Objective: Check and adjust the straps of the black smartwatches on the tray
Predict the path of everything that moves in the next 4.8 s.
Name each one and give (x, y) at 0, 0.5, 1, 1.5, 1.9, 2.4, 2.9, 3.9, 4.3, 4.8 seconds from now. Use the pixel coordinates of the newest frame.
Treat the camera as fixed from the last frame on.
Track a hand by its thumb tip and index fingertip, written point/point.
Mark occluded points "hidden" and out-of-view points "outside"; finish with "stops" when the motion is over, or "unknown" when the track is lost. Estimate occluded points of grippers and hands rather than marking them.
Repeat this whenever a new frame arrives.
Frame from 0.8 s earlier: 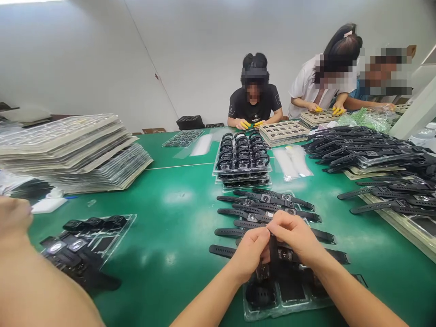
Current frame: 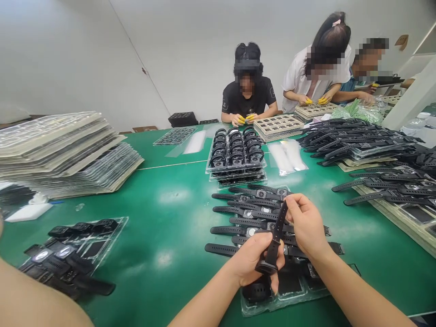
black smartwatch: (271, 254) (272, 251) (268, 228) (271, 226) (264, 231) (260, 233) (268, 228) (261, 226) (264, 225) (265, 224)
left hand: (273, 231)/(281, 256) (274, 232)/(278, 253) (267, 232)/(266, 221) (267, 235)/(272, 231) (262, 223)/(259, 233) (256, 216)/(259, 226) (265, 225)/(264, 233) (270, 230)/(262, 223) (266, 225)/(262, 216) (263, 223)/(258, 214)
right hand: (287, 195)/(286, 204) (285, 194)/(283, 200) (267, 212)/(267, 223) (270, 213)/(265, 223) (265, 215)/(266, 231) (261, 229)/(260, 226) (265, 215)/(263, 222) (263, 219)/(257, 205) (272, 213)/(266, 192) (274, 215)/(269, 217)

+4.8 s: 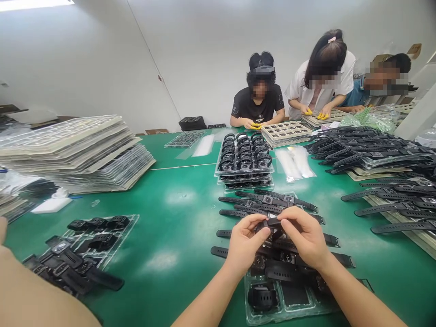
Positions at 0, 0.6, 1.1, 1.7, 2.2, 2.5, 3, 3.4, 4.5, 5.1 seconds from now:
black smartwatch: (273, 229) (270, 228) (271, 231) (269, 231) (269, 230) (270, 231) (277, 233) (277, 239) (277, 242) (281, 241)
left hand: (271, 228)/(266, 219) (273, 230)/(267, 218) (271, 232)/(266, 224) (272, 230)/(268, 220) (270, 231)/(267, 220) (272, 232)/(268, 220) (279, 236)/(277, 224) (281, 244)/(280, 233) stops
right hand: (282, 221)/(278, 223) (281, 220)/(275, 219) (284, 221)/(279, 223) (279, 225)/(273, 226) (280, 223)/(273, 223) (276, 226)/(272, 225) (283, 228)/(275, 227) (286, 236)/(281, 235) (286, 237)/(280, 235) (288, 233)/(282, 226)

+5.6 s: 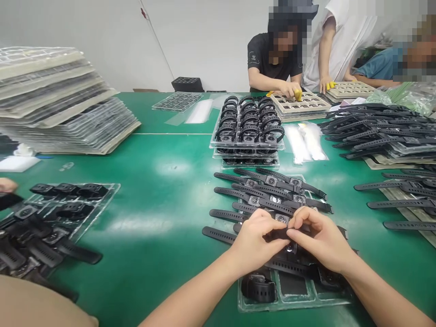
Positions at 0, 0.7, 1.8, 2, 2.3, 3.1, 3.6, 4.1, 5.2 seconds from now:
black smartwatch: (282, 238) (287, 232) (288, 239) (295, 244) (306, 257) (316, 258) (296, 302) (296, 303) (300, 296)
black smartwatch: (330, 278) (330, 278) (330, 278) (330, 278) hidden hidden hidden hidden (278, 238)
left hand: (287, 242)/(291, 231) (281, 235)/(283, 216) (276, 230)/(276, 237) (277, 232)/(276, 242) (282, 247)/(279, 261) (280, 245)/(281, 257) (272, 228)/(274, 243) (274, 230)/(275, 244) (272, 219)/(285, 208)
right hand: (288, 230)/(296, 232) (285, 234)/(277, 214) (281, 223)/(274, 224) (283, 228)/(277, 231) (288, 256)/(279, 249) (300, 241)/(296, 240) (291, 312)/(285, 292) (302, 291)/(294, 271) (295, 245)/(294, 246)

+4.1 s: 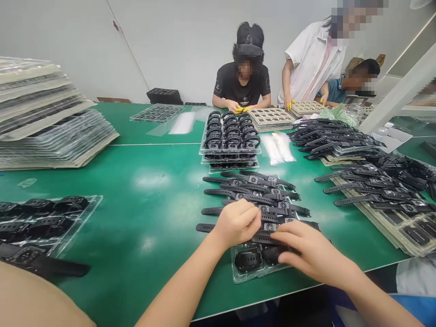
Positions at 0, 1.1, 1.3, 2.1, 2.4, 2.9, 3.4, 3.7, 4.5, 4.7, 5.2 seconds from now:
black smartwatch: hidden (260, 213) (241, 209) (242, 207) (247, 208) (248, 198) (266, 208) (254, 196) (230, 188) (251, 202) (256, 210)
left hand: (256, 212)/(258, 223) (254, 199)/(263, 195) (243, 187)/(242, 193) (241, 188)/(242, 193) (241, 187)/(247, 195) (242, 194)/(242, 194) (264, 233)/(268, 193) (254, 199)/(249, 185) (206, 168)/(205, 164) (230, 182)/(231, 189) unknown
right hand: (280, 255)/(274, 242) (270, 215)/(270, 216) (288, 238)/(289, 236) (284, 258)/(273, 247) (269, 222)/(261, 200) (266, 202)/(261, 192) (268, 185)/(261, 192) (247, 185)/(252, 196) (261, 213)/(256, 192) (268, 189)/(264, 193) (242, 214)/(241, 207)

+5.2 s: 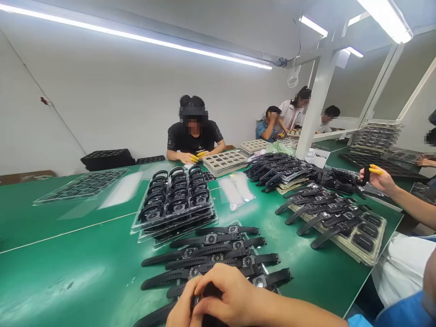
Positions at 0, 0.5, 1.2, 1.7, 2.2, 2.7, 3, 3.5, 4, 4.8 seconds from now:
black smartwatch: (208, 298) (211, 303) (215, 308) (215, 300) (213, 296) (214, 304) (214, 304) (214, 317) (211, 325) (208, 324)
right hand: (189, 316)/(189, 301) (215, 273)/(204, 262) (211, 284)/(211, 287) (213, 277)/(215, 276) (218, 270)/(214, 276) (215, 274)/(212, 274) (213, 273)/(204, 278) (211, 270)/(215, 283) (205, 257)/(214, 270) (206, 244)/(212, 255)

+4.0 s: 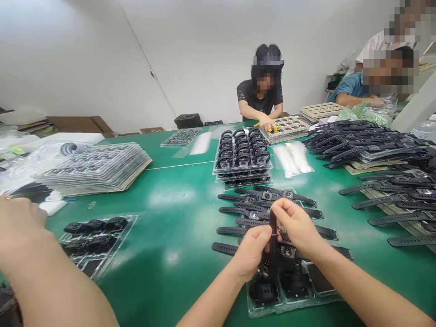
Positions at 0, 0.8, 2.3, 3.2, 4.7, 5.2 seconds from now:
black smartwatch: (272, 250) (270, 249) (281, 240) (277, 240) (278, 238) (277, 237)
left hand: (272, 225)/(278, 244) (265, 227)/(277, 249) (275, 246)/(283, 243) (276, 236)/(270, 235) (276, 241)/(271, 232) (275, 240)/(270, 229)
right hand: (271, 203)/(274, 215) (271, 194)/(272, 204) (286, 233)/(278, 235) (276, 228)/(277, 231) (289, 226)/(280, 221) (285, 230)/(281, 232)

